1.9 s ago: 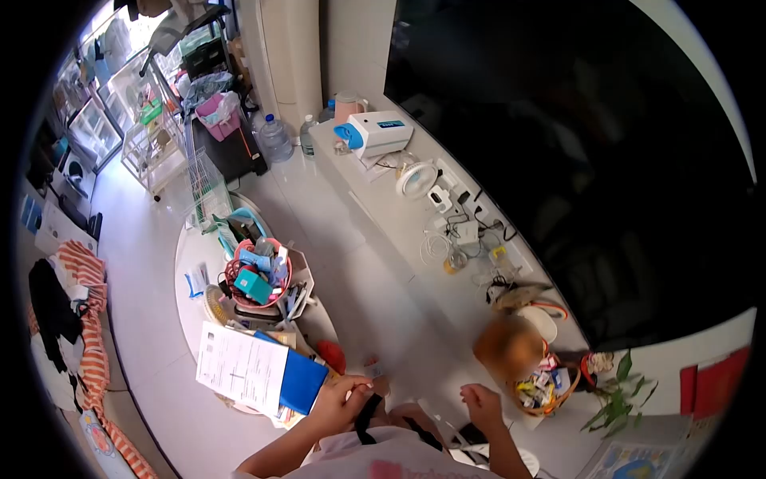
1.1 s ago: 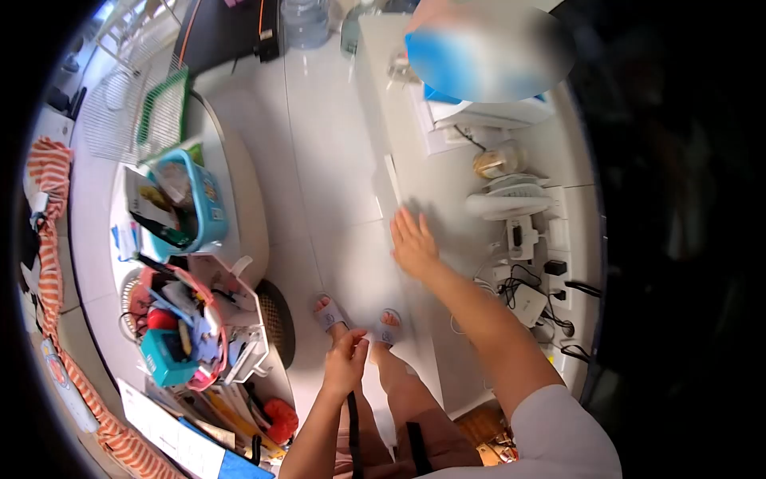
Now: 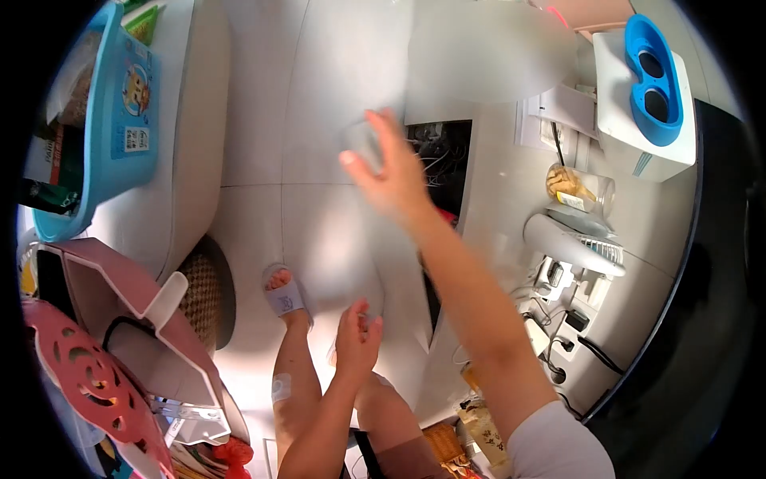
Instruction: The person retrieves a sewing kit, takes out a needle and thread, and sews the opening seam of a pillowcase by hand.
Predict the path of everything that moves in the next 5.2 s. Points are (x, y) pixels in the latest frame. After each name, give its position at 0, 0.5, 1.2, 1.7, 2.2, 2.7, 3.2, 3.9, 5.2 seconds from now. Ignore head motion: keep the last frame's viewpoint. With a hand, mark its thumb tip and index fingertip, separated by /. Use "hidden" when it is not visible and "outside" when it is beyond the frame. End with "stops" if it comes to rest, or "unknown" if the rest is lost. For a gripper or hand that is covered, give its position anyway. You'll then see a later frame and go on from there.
white cabinet door: (389, 239) (309, 279) (309, 280) (307, 280) (309, 280) (312, 276) (317, 255) (364, 257) (364, 257)
left hand: (377, 321)/(364, 303) (341, 314)/(346, 303) (317, 314)/(335, 303) (317, 316)/(328, 301) (346, 312)/(318, 302) (349, 307)/(321, 297) (347, 279)/(316, 277) (340, 296)/(290, 299) unknown
right hand: (347, 157)/(374, 117) (294, 313)/(297, 292) (334, 324)/(330, 308) (339, 329)/(334, 310) (431, 276)/(424, 265) (483, 127)/(498, 99) (470, 92)/(486, 64) (467, 92)/(489, 61) (468, 168)/(466, 168)

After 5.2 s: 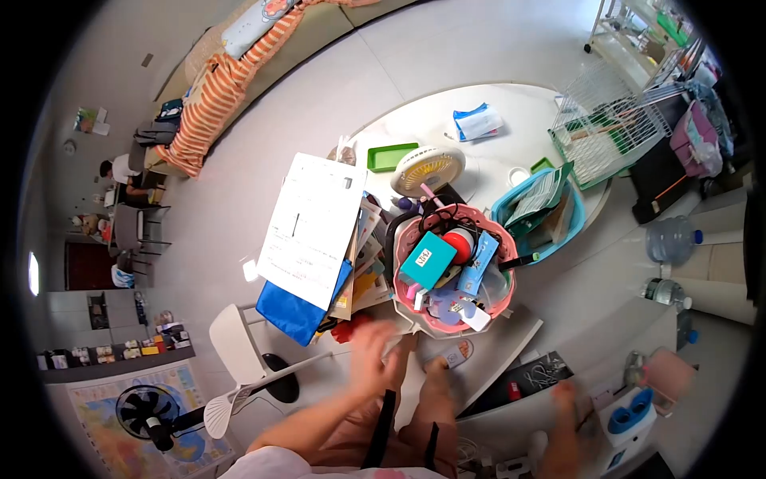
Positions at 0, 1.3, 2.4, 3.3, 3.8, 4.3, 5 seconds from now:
clear sewing box with pink handle: (632, 365) (632, 365) (632, 365) (635, 372) (668, 330) (651, 386) (189, 345)
left hand: (395, 349)/(396, 327) (310, 326)/(315, 297) (596, 470)/(607, 465) (655, 243)/(652, 242) (647, 338)/(646, 332) (671, 409)/(647, 317) (154, 348)/(173, 331)
right hand: (556, 385)/(555, 385) (438, 400)/(437, 404) (496, 467)/(491, 464) (653, 361)/(632, 374) (680, 325)/(667, 340) (641, 474)/(688, 382) (180, 379)/(164, 334)

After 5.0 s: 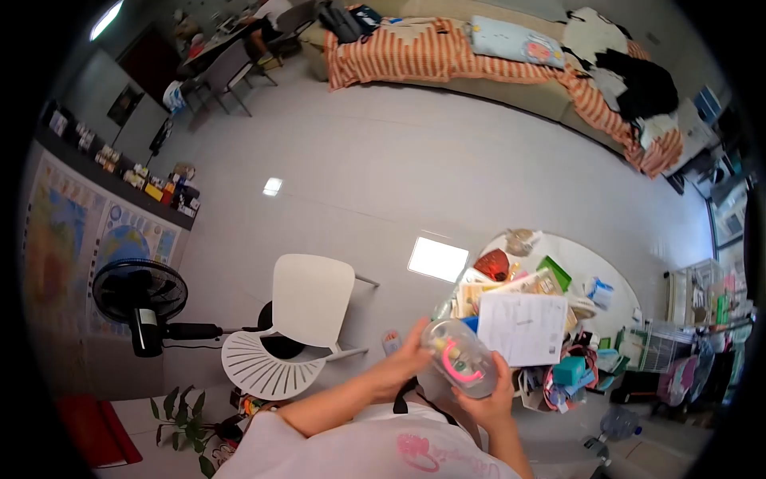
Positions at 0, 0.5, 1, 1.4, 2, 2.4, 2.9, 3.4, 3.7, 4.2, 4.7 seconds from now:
clear sewing box with pink handle: (458, 357) (444, 239) (530, 171) (580, 152) (589, 69) (588, 47) (568, 23) (555, 24) (533, 19) (513, 30) (509, 31)
white plastic chair: (299, 323) (299, 320) (307, 247) (333, 195) (439, 84) (489, 86) (507, 84) (508, 98) (517, 28) hidden hidden
left hand: (430, 347)/(423, 322) (258, 366)/(268, 362) (261, 241)/(268, 245) (291, 162)/(295, 168) (416, 80)/(414, 82) (474, 89)/(469, 92) (480, 68)/(467, 71) (497, 86)/(488, 87) (522, 29)/(520, 31) (519, 29)/(508, 21) (509, 23)/(502, 26)
right hand: (452, 394)/(494, 354) (438, 265)/(474, 225) (519, 181)/(560, 164) (573, 148)/(603, 145) (584, 64)/(604, 64) (589, 47)/(600, 44) (573, 26)/(577, 18) (559, 25)/(562, 21) (536, 20)/(541, 16) (515, 33)/(519, 29) (513, 34)/(516, 34)

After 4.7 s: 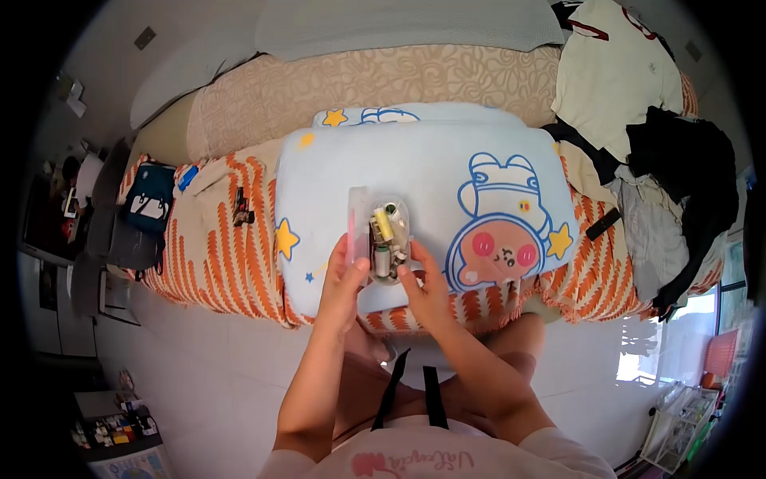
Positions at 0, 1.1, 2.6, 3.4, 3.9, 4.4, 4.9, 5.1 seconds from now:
clear sewing box with pink handle: (385, 242) (399, 274) (387, 277) (403, 272) (357, 268) (239, 220) (255, 220) (255, 220)
dark grey thread spool: hidden hidden hidden (415, 242) (336, 224) (228, 193) (259, 176) (287, 169)
left hand: (365, 260)/(354, 233) (349, 301)/(364, 278) (352, 303)/(364, 279) (354, 303)/(364, 279) (296, 293)/(315, 268) (201, 235)/(217, 224) (218, 247)/(219, 248) (226, 233)/(222, 223)
right hand: (401, 269)/(414, 242) (435, 283)/(428, 276) (403, 276)/(397, 254) (435, 242)/(435, 239) (361, 215)/(361, 216) (231, 187)/(235, 182) (264, 163)/(270, 174) (296, 158)/(299, 167)

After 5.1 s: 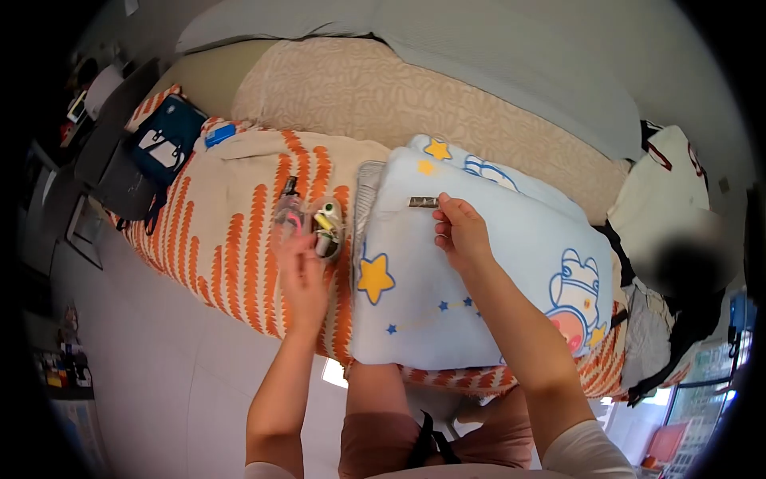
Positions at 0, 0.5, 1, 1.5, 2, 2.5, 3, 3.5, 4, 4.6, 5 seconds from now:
dark grey thread spool: (424, 202) (514, 257) (539, 274) (539, 279) (535, 292) (536, 290) (532, 351) (517, 435) (426, 384) hidden hidden
left hand: (313, 251)/(310, 234) (417, 266)/(421, 261) (323, 178)/(328, 180) (273, 211)/(277, 207) (360, 227)/(356, 215) (269, 216)/(258, 215) (516, 368)/(517, 354) (518, 444)/(522, 435) (422, 387)/(422, 374) (313, 203)/(300, 200) (319, 192)/(325, 198)
right hand: (443, 197)/(440, 207) (528, 262)/(523, 261) (552, 282)/(547, 282) (553, 286)/(548, 286) (551, 299)/(545, 297) (550, 298)/(544, 297) (545, 366)/(538, 360) (527, 440)/(517, 435) (478, 408)/(467, 402) (548, 381)/(545, 386) (540, 380)/(536, 385)

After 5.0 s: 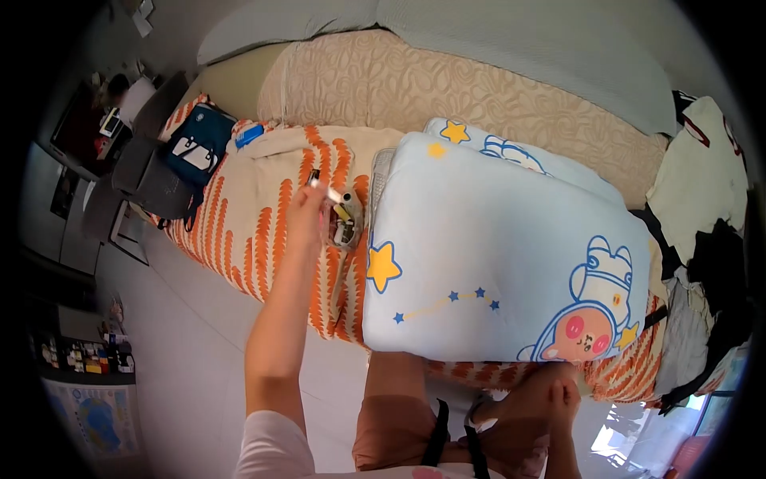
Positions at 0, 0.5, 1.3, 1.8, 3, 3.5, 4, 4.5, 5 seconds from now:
white thread spool: (326, 190) (452, 412) (551, 423) (526, 456) (584, 331) (575, 298) (566, 319) (561, 324) (545, 330)
left hand: (320, 184)/(326, 190) (446, 405)/(442, 417) (408, 431)/(410, 430) (488, 471)/(499, 450) (468, 301)/(472, 306) (458, 220)/(454, 211) (559, 310)/(559, 304) (552, 314)/(540, 320) (551, 323)/(549, 325)
right hand: (558, 382)/(554, 387) (463, 428)/(471, 411) (573, 422)/(566, 426) (548, 451)/(544, 451) (597, 337)/(588, 346) (590, 301)/(583, 306) (576, 318)/(575, 314) (578, 314)/(570, 313) (565, 316)/(559, 309)

